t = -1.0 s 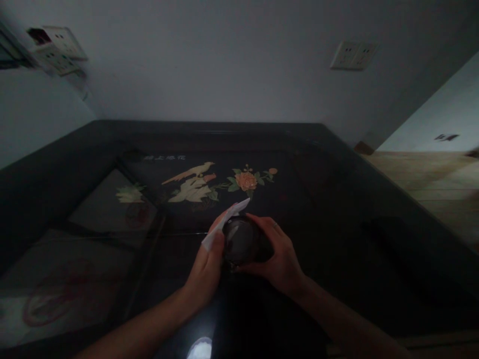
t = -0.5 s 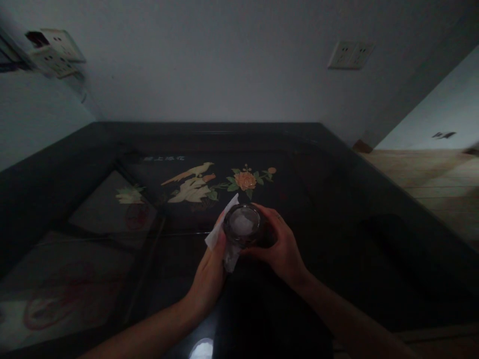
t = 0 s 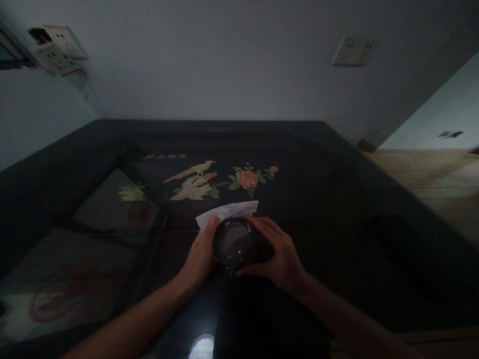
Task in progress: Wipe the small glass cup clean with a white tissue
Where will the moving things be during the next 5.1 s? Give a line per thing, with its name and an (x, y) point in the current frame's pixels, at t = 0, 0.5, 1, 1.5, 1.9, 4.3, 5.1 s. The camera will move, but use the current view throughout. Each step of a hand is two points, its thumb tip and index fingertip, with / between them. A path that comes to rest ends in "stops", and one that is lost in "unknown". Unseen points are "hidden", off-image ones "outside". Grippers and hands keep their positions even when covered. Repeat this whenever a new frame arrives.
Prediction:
small glass cup: (234, 244) (247, 224) (240, 237) (247, 225) (249, 227) (242, 234) (255, 220)
white tissue: (225, 213) (223, 223) (224, 220) (230, 223) (231, 221) hidden (232, 230)
left hand: (215, 214)/(231, 216) (218, 220)/(232, 214) (221, 225)/(231, 213) (226, 223)/(234, 209) (235, 233)/(231, 204) unknown
right hand: (234, 274)/(242, 218) (243, 244)/(256, 204) (238, 259)/(246, 213) (241, 245)/(253, 206) (243, 245)/(256, 206) (241, 261)/(247, 212) (249, 235)/(263, 200)

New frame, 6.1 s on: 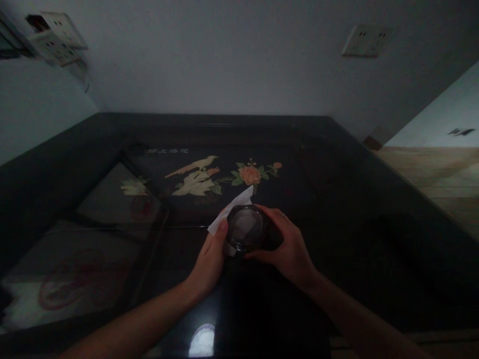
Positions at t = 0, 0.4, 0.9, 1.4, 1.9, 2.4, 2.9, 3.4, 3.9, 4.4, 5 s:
small glass cup: (245, 228) (255, 220) (242, 238) (241, 227) (236, 219) (248, 219) (252, 218) (255, 218) (246, 233) (244, 229) (248, 221)
white tissue: (227, 212) (235, 220) (230, 210) (225, 212) (222, 216) (229, 225) (231, 223) (233, 229) (231, 217) (226, 217) (229, 221)
left hand: (224, 217)/(234, 212) (234, 233)/(235, 205) (224, 210)/(238, 210) (223, 210)/(237, 204) (220, 211)/(233, 201) (230, 219)/(237, 210) (234, 224)/(235, 204) (239, 239)/(236, 212) (229, 224)/(235, 208) (223, 210)/(239, 206) (234, 231)/(228, 202)
right hand: (241, 253)/(252, 207) (248, 238)/(262, 199) (241, 266)/(246, 213) (245, 251)/(257, 208) (246, 233)/(251, 206) (241, 236)/(260, 197) (242, 237)/(262, 196) (246, 239)/(264, 196) (240, 256)/(252, 207) (242, 254)/(253, 205) (245, 243)/(257, 202)

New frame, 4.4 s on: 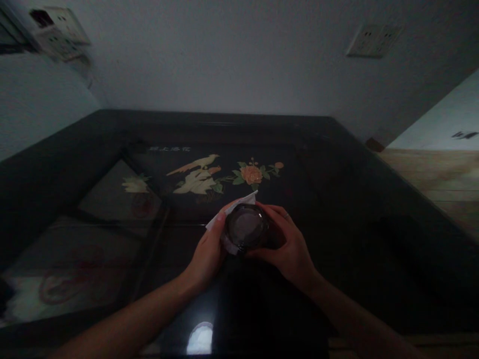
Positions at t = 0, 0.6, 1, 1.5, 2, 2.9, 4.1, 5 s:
small glass cup: (245, 228) (248, 221) (242, 232) (245, 222) (247, 233) (257, 216) (240, 223) (243, 235)
white tissue: (227, 215) (230, 220) (230, 212) (229, 216) (233, 214) (238, 220) (223, 217) (236, 210)
left hand: (224, 208)/(240, 205) (234, 229)/(229, 201) (222, 214)/(237, 205) (227, 214)/(237, 206) (232, 223)/(241, 202) (240, 233)/(241, 204) (221, 203)/(237, 203) (228, 211)/(245, 209)
right hand: (242, 252)/(254, 204) (246, 242)/(258, 201) (243, 256)/(251, 210) (246, 246)/(255, 203) (242, 260)/(250, 208) (252, 233)/(263, 197) (245, 241)/(254, 206) (239, 255)/(249, 210)

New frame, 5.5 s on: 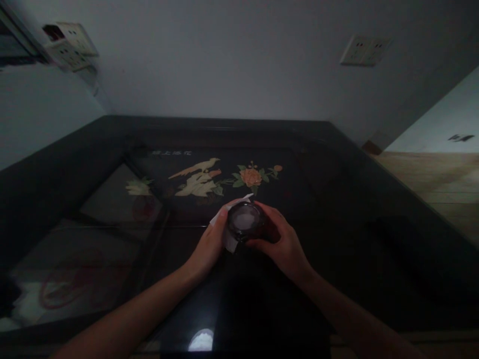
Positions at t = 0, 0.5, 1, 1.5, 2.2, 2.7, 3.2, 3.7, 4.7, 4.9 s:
small glass cup: (244, 222) (244, 234) (241, 227) (248, 224) (244, 224) (249, 225) (241, 230) (250, 225) (246, 221) (249, 221)
white tissue: (228, 219) (237, 210) (228, 210) (235, 214) (228, 214) (234, 211) (231, 209) (235, 213) (229, 218) (231, 220)
left hand: (227, 207)/(240, 202) (226, 215)/(241, 205) (224, 204)/(240, 206) (233, 226)/(237, 204) (227, 206)/(246, 206) (231, 219)/(237, 201) (229, 206)/(245, 207) (232, 223)/(236, 204) (230, 215)/(239, 207) (231, 216)/(238, 204)
right hand: (245, 241)/(253, 204) (241, 255)/(251, 210) (242, 249)/(252, 207) (243, 245)/(254, 207) (246, 245)/(253, 205) (244, 243)/(254, 205) (244, 253)/(249, 209) (244, 245)/(253, 207) (248, 242)/(257, 202) (252, 239)/(257, 202)

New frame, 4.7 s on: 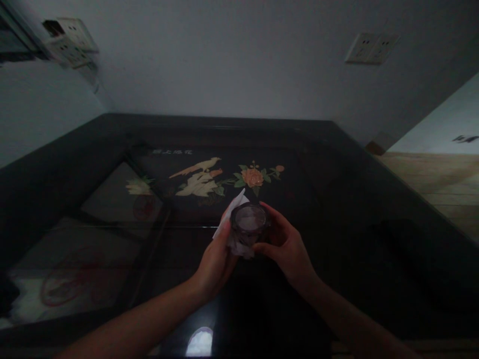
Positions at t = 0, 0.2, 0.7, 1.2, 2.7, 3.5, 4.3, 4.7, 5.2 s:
small glass cup: (249, 223) (251, 224) (265, 223) hidden (264, 241) (272, 221) (257, 237) (272, 223) (264, 230)
white tissue: (231, 220) (233, 222) (253, 230) (258, 241) (252, 237) (257, 220) (252, 214) (256, 218) (271, 239)
left hand: (232, 217)/(241, 208) (233, 219)/(240, 206) (260, 276)/(268, 223) (260, 256)/(265, 226) (246, 238)/(247, 200) (249, 243)/(257, 211) (242, 227)/(252, 202) (248, 242)/(255, 207) (257, 268)/(270, 229)
right hand: (250, 246)/(260, 204) (254, 242)/(260, 204) (259, 240)/(263, 205) (250, 248)/(247, 223) (241, 262)/(246, 221) (269, 222)/(264, 208) (253, 249)/(253, 216) (278, 224)/(267, 207) (264, 227)/(257, 213)

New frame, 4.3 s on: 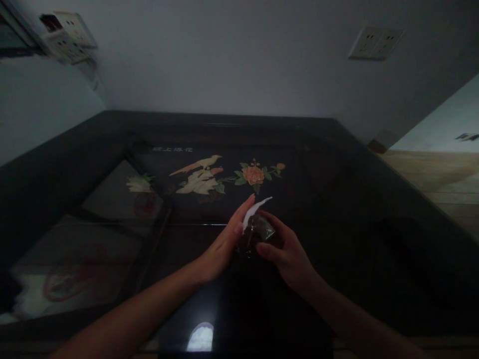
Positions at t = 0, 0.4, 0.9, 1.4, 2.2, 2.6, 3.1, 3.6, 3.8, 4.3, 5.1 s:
small glass cup: (258, 234) (273, 220) (265, 228) (258, 235) (261, 230) (263, 228) (278, 216) (277, 229) (276, 234) (274, 219) (271, 229)
white tissue: (253, 211) (257, 215) (272, 236) (252, 213) (265, 225) (252, 213) (259, 221) (269, 233) (262, 225) (258, 219) (259, 220)
left hand: (243, 224)/(253, 199) (249, 239)/(256, 205) (257, 265)/(271, 226) (241, 224)/(252, 199) (255, 255)/(262, 211) (243, 226)/(250, 201) (259, 256)/(257, 209) (265, 276)/(266, 221) (254, 255)/(257, 208) (252, 247)/(257, 205) (252, 248)/(255, 203)
right hand: (254, 247)/(254, 214) (279, 221)/(268, 204) (265, 225)/(258, 210) (255, 246)/(254, 215) (251, 243)/(254, 213) (261, 240)/(257, 211) (285, 215)/(275, 199) (262, 227)/(260, 208) (252, 241)/(256, 212) (274, 224)/(269, 204) (254, 236)/(254, 213)

